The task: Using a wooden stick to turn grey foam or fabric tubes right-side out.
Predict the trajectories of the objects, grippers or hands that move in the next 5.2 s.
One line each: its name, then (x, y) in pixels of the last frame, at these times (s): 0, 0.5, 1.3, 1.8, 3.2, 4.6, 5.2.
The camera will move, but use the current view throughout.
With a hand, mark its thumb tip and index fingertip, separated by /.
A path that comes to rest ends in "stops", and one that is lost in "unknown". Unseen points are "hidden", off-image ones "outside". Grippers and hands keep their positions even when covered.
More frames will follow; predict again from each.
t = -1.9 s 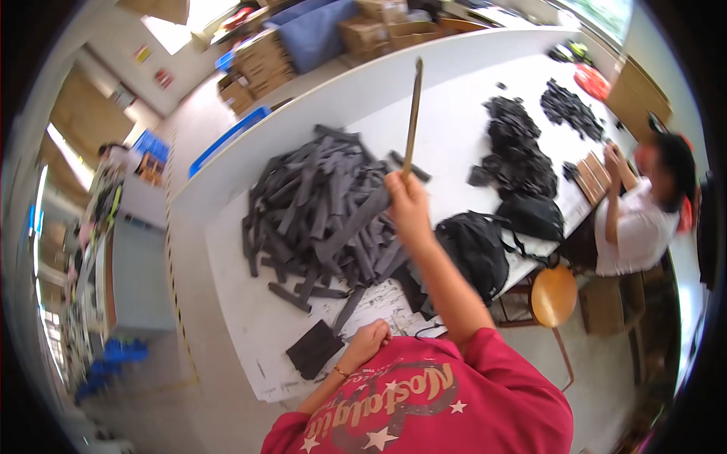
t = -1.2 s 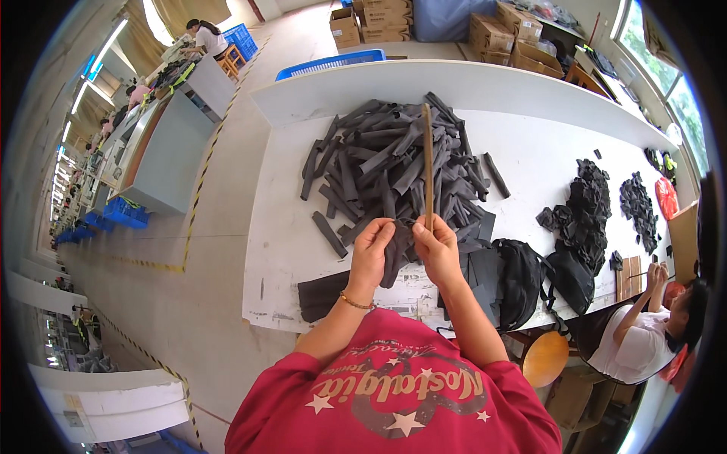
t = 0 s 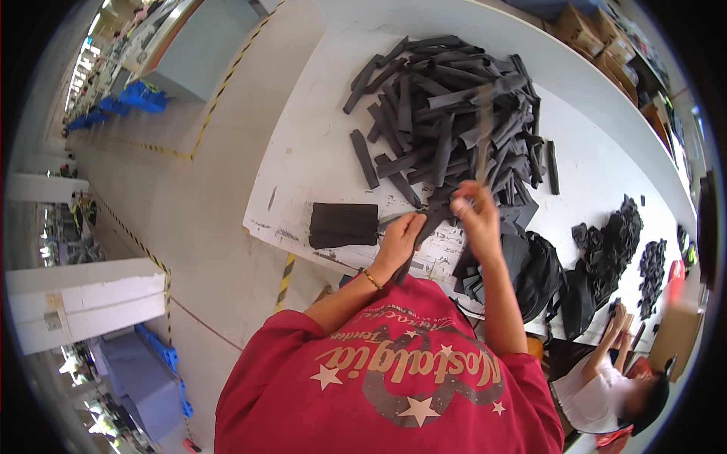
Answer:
wooden stick: (484, 142) (410, 165) (392, 217) (378, 200) (409, 179) (423, 238) (401, 220)
grey fabric tube: (344, 211) (345, 211) (375, 210) (374, 208) (415, 214) (419, 181) (419, 181)
grey fabric tube: hidden hidden hidden hidden (338, 211) (347, 211) (387, 213)
left hand: (425, 219)/(426, 229) (366, 223)/(367, 218) (392, 216)/(392, 214) (376, 195)/(385, 193) (422, 213)/(424, 222) (363, 214)/(364, 210) (404, 227)/(404, 224)
right hand: (455, 198)/(462, 187) (445, 197)/(446, 186) (425, 236)/(422, 226) (411, 239)/(408, 219) (419, 201)/(427, 205) (457, 256)/(454, 251) (430, 242)/(428, 233)

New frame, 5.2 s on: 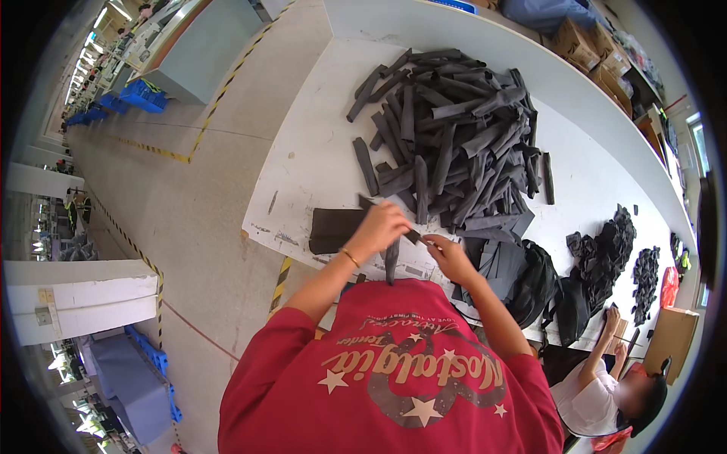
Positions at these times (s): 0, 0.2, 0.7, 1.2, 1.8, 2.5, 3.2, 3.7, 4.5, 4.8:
wooden stick: (402, 226) (395, 214) (395, 219) (417, 246) (421, 264) (534, 107) (464, 102) (449, 139) (451, 130) (422, 205)
grey fabric tube: (390, 219) (391, 211) (386, 209) (393, 214) (376, 213) hidden hidden (414, 202) (430, 179) (415, 174)
left hand: (405, 233)/(406, 230) (375, 204)/(355, 192) (384, 193)/(392, 196) (387, 182)/(395, 189) (343, 168)/(353, 177) (419, 239)/(418, 257) (406, 205)/(409, 204) (399, 180)/(403, 180) (365, 190)/(361, 193) (377, 217)/(374, 214)
right hand: (430, 248)/(428, 240) (422, 248)/(416, 246) (419, 254)/(418, 249) (441, 280)/(437, 283) (451, 301)/(454, 301) (499, 148)/(492, 155) (474, 162)/(474, 171) (439, 196)/(440, 197) (459, 169)/(467, 165) (459, 233)/(457, 231)

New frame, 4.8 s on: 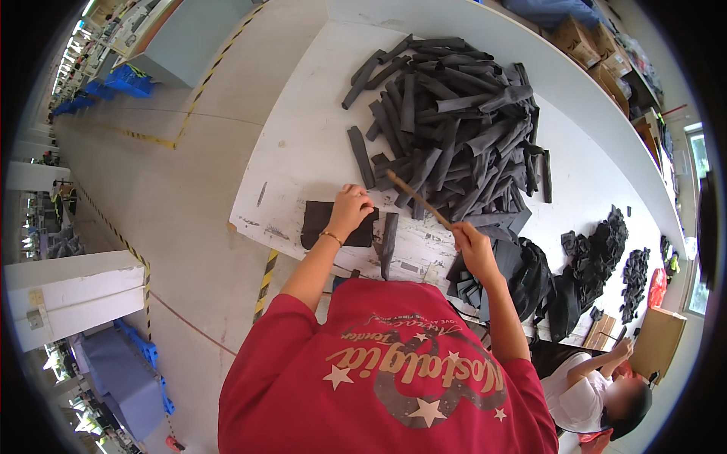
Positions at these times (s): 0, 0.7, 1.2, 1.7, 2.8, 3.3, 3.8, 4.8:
wooden stick: (421, 201) (398, 199) (390, 202) (394, 202) (398, 171) (396, 193) (414, 258) (431, 98)
grey fabric tube: (341, 210) (392, 198) (380, 195) (377, 185) (393, 181) (383, 186) (359, 202) (418, 197)
left hand: (372, 210)/(369, 207) (422, 212)/(417, 195) (383, 188)/(392, 189) (380, 177)/(390, 178) (394, 180)/(407, 179) (386, 173)/(396, 173) (324, 143)/(339, 147) (419, 238)/(420, 254)
right hand: (459, 231)/(457, 228) (428, 231)/(422, 217) (415, 236)/(417, 222) (418, 244)/(417, 238) (416, 223)/(416, 217) (413, 233)/(414, 228) (452, 298)/(456, 301) (430, 148)/(433, 165)

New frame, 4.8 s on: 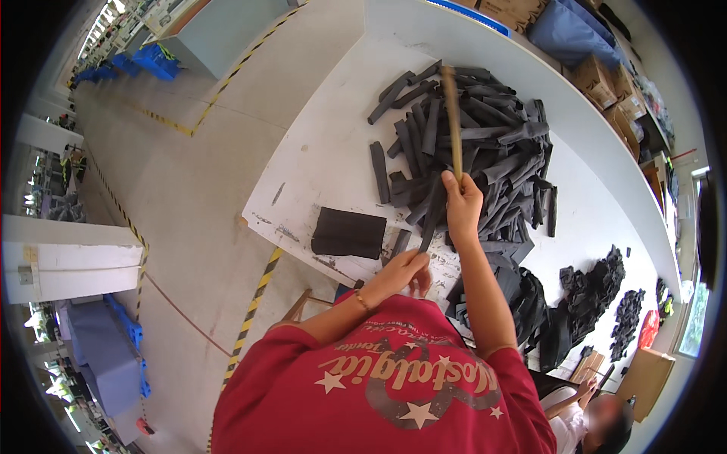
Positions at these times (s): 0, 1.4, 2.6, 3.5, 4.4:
wooden stick: (454, 125) (423, 252) (397, 236) (440, 314) (485, 120)
grey fabric tube: (434, 216) (381, 228) stops
grey fabric tube: (352, 218) (352, 221) (389, 225) (372, 226) hidden
left hand: (426, 256)/(426, 271) (371, 231)/(368, 229) (381, 197)/(385, 204) (331, 174)/(339, 177) (383, 235)/(380, 234)
right hand: (447, 172)/(448, 188) (452, 273)/(453, 266) (418, 271)/(417, 268) (468, 330)/(468, 336) (484, 159)/(491, 159)

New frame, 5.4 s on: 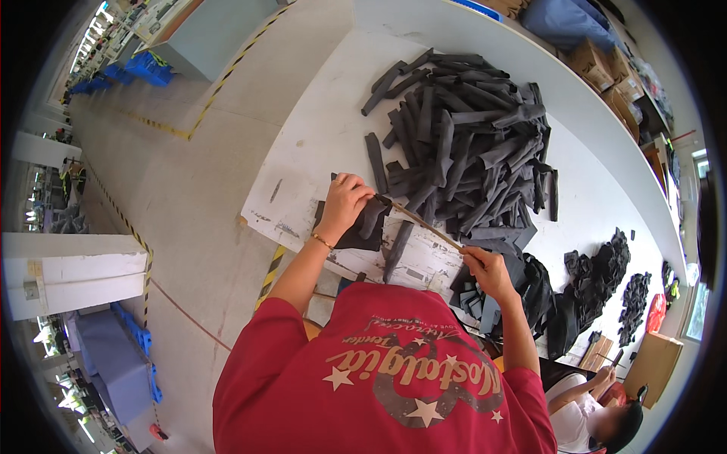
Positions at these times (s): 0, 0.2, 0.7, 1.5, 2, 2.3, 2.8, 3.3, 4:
wooden stick: (425, 225) (425, 225) (405, 198) (434, 251) (440, 277) (457, 169) (514, 123) (448, 141) (432, 149)
grey fabric tube: (362, 192) (374, 190) (398, 203) (413, 216) (391, 219) (421, 220) (458, 210) (426, 228) (422, 225)
left hand: (369, 197)/(371, 194) (385, 198)/(386, 194) (396, 187)/(407, 188) (390, 174)/(405, 181) (361, 167)/(374, 171) (392, 183)/(402, 189) (439, 241)/(436, 261) (430, 197)/(434, 192) (382, 166)/(396, 178)
right hand: (468, 258)/(466, 252) (465, 257)/(464, 250) (429, 239)/(423, 230) (455, 295)/(455, 296) (474, 320)/(474, 324) (435, 215)/(437, 211) (485, 167)/(480, 172) (433, 208)/(451, 184) (431, 210)/(441, 197)

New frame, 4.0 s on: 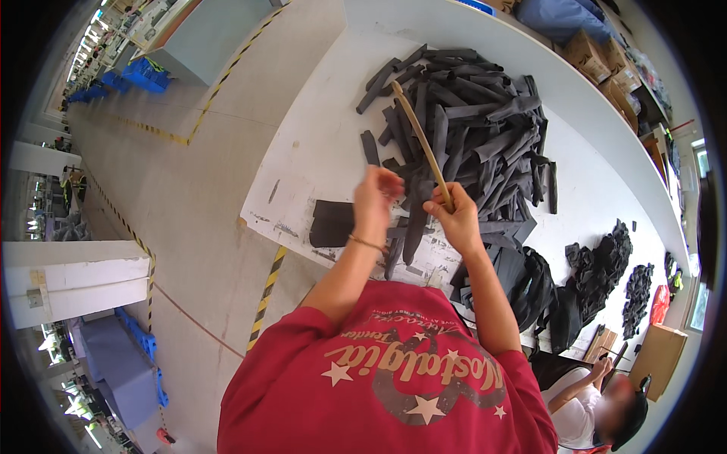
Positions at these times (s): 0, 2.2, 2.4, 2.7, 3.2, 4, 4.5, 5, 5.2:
wooden stick: (424, 145) (390, 211) (382, 216) (387, 213) (418, 245) (419, 173) (512, 100) (424, 133) (440, 144)
grey fabric tube: (340, 210) (395, 213) (381, 217) (375, 204) (391, 207) (408, 218) (455, 189) (414, 199) (444, 214)
left hand: (375, 164)/(390, 176) (415, 236)/(424, 227) (359, 196)/(365, 188) (370, 189)/(377, 186) (374, 173)/(390, 177) (379, 171)/(388, 178) (443, 250)/(438, 268) (406, 167)/(412, 168) (354, 166)/(359, 172)
right hand: (426, 205)/(435, 192) (425, 238)/(423, 230) (415, 245)/(413, 250) (413, 246)/(411, 234) (441, 283)/(437, 286) (424, 224)/(438, 214) (477, 149)/(474, 158) (427, 188)/(427, 198) (455, 189)/(461, 185)

